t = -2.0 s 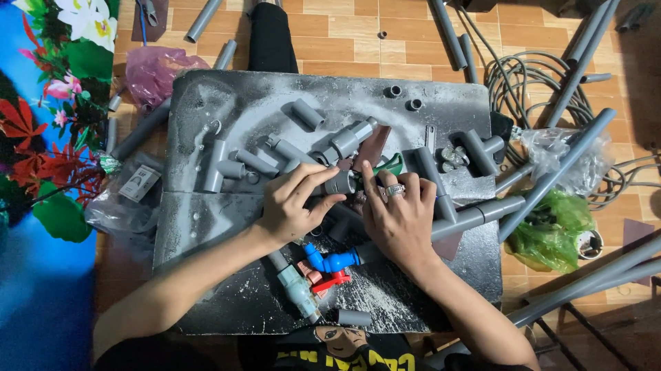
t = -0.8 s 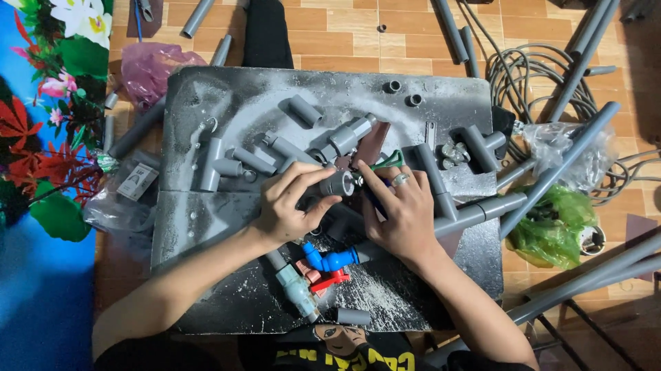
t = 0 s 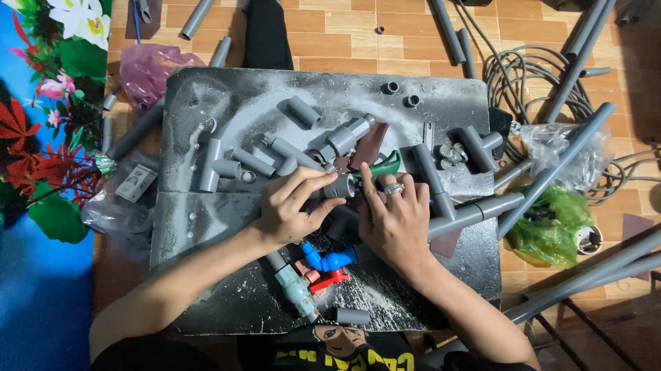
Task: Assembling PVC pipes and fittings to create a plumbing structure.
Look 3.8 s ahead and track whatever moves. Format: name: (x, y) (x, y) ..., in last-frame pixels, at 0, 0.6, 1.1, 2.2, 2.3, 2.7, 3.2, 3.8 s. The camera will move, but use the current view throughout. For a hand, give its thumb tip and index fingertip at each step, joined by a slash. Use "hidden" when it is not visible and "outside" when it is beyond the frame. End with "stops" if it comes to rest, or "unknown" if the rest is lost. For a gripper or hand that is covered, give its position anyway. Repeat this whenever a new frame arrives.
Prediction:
small blue-handled metal tool: hidden hidden (371, 198) (369, 195) (372, 191) (373, 198) (384, 193) hidden
right hand: (367, 193)/(359, 160) (366, 192)/(357, 167) (361, 197)/(350, 173) (360, 200)/(353, 175) (360, 195)/(352, 170) (364, 193)/(356, 167) stops

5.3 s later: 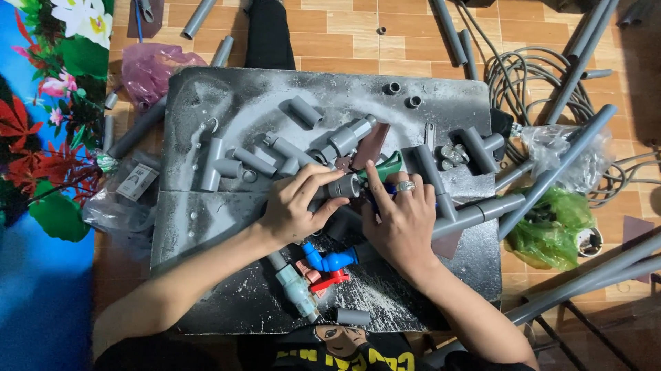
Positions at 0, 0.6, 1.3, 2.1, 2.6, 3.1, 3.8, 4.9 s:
small blue-handled metal tool: (386, 190) (385, 190) (381, 196) (376, 202) (385, 193) (381, 196) (375, 201) (375, 201)
right hand: (373, 200)/(366, 159) (373, 202)/(366, 162) (372, 201)/(365, 169) (370, 199)/(358, 170) (372, 196)/(364, 164) (368, 192)/(361, 168) (366, 203)/(355, 175) (363, 203)/(356, 180)

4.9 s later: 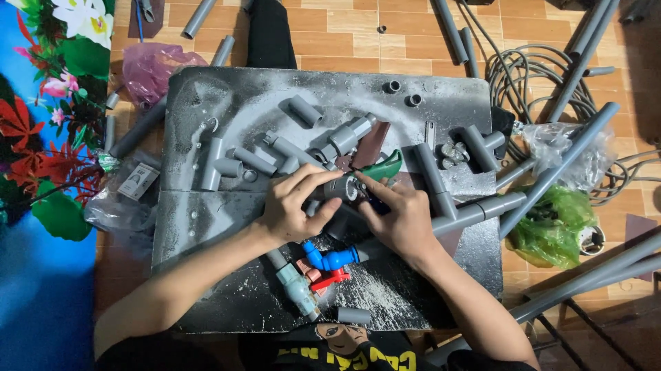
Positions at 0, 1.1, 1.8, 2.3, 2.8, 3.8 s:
right hand: (363, 202)/(356, 178) (367, 184)/(363, 157) (368, 186)/(364, 157) (367, 183)/(360, 160) (365, 190)/(361, 162) (364, 185)/(358, 156)

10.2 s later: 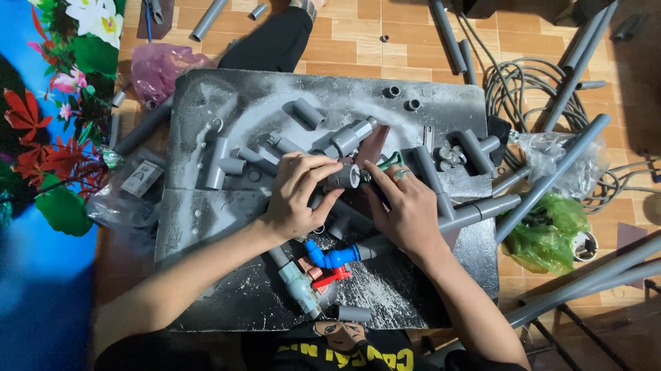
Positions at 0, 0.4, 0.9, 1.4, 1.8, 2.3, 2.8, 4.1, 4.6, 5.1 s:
short gray PVC pipe with coupling: (342, 178) (343, 179) (342, 180) (342, 182) (341, 182) (341, 181) (344, 184) (341, 189) (341, 192) (342, 199)
left hand: (343, 184)/(343, 165) (344, 187)/(345, 166) (342, 186)/(345, 168) (342, 187)/(348, 170) (340, 188)/(343, 166) (342, 188)/(346, 164) (343, 190)/(347, 169) (342, 197)/(346, 171) (340, 200)/(346, 174) (336, 207)/(347, 181)
right hand: (366, 184)/(366, 165) (366, 180)/(365, 159) (367, 181)/(363, 158) (368, 186)/(364, 166) (358, 193)/(354, 172) (361, 190)/(357, 168) (369, 189)/(359, 165) (367, 189)/(363, 163) (365, 188)/(359, 164) (363, 189)/(358, 168)

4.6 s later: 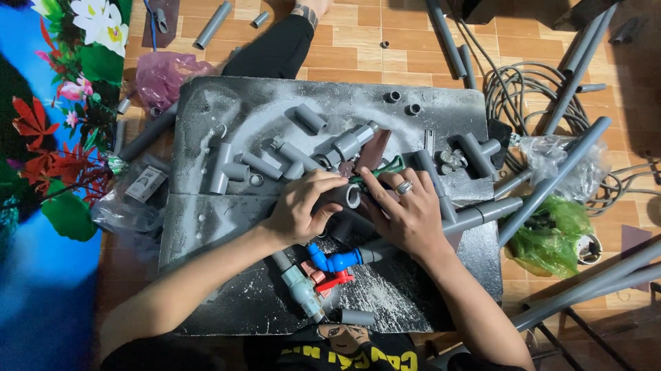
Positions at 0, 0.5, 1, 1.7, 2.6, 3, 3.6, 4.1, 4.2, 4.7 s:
left hand: (342, 204)/(348, 178) (338, 211)/(349, 185) (335, 194)/(347, 175) (353, 213)/(342, 185) (346, 195)/(344, 178) (343, 193)/(345, 178) (344, 191)/(345, 178) (345, 190)/(344, 174) (345, 191)/(344, 174) (342, 186)/(342, 172)

